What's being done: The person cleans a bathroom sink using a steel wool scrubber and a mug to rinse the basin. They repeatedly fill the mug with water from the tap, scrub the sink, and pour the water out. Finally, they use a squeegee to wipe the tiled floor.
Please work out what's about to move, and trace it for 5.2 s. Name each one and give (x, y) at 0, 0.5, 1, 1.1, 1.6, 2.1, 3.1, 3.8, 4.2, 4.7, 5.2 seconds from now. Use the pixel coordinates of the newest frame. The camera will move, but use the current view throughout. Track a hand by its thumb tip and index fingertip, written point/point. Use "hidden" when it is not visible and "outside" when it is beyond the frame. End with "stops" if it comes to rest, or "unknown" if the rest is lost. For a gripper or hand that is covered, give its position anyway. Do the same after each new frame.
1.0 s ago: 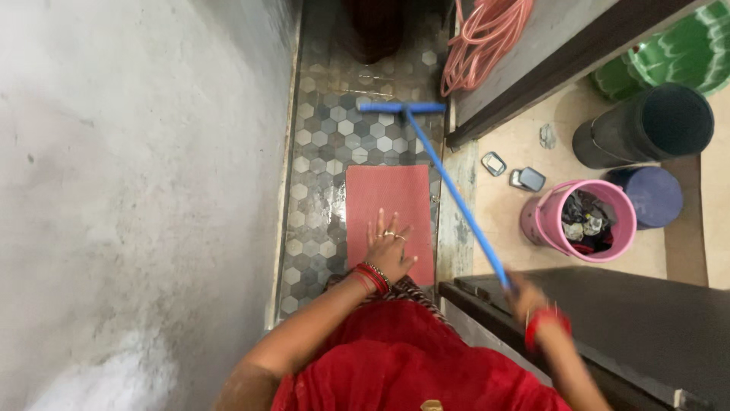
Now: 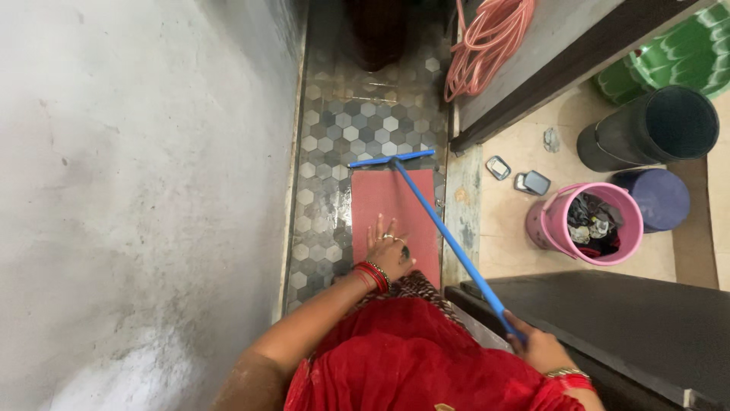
blue floor squeegee: (443, 231) (402, 139) (419, 198) (400, 158) (448, 208) (445, 133) (409, 133) (415, 144) (412, 169) (386, 155) (434, 221)
left hand: (413, 262)/(408, 232) (396, 258)/(386, 233) (399, 266)/(385, 239) (397, 270)/(383, 243) (389, 269)/(377, 244) (378, 280)/(370, 253) (413, 272)/(407, 245) (420, 264)/(412, 238) (411, 264)/(403, 239) (410, 280)/(394, 253) (396, 288)/(383, 260)
right hand: (513, 340)/(510, 315) (437, 210)/(440, 196) (474, 278)/(470, 256) (441, 216)/(434, 221) (501, 302)/(499, 286) (473, 193)/(468, 200) (446, 196)/(445, 187) (465, 219)/(460, 208) (472, 251)/(469, 234) (423, 228)/(424, 213) (491, 303)/(491, 288)

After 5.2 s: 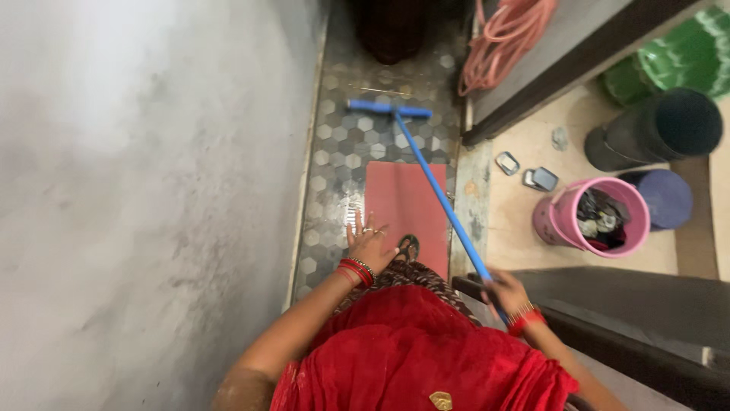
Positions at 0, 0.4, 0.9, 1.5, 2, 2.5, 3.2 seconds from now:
blue floor squeegee: (440, 196) (464, 191) (492, 157) (520, 93) (522, 178) (486, 121) (456, 113)
left hand: (396, 252)/(386, 226) (393, 253)/(389, 226) (445, 227)/(448, 197) (457, 212)/(456, 183) (457, 214)/(454, 186) (451, 215)/(452, 186) (445, 217)/(443, 189)
right hand: (489, 279)/(490, 266) (500, 283)/(502, 278) (546, 251)/(548, 254) (579, 175)/(587, 182) (586, 275)/(590, 267) (529, 208)/(530, 214) (487, 189)/(488, 176)

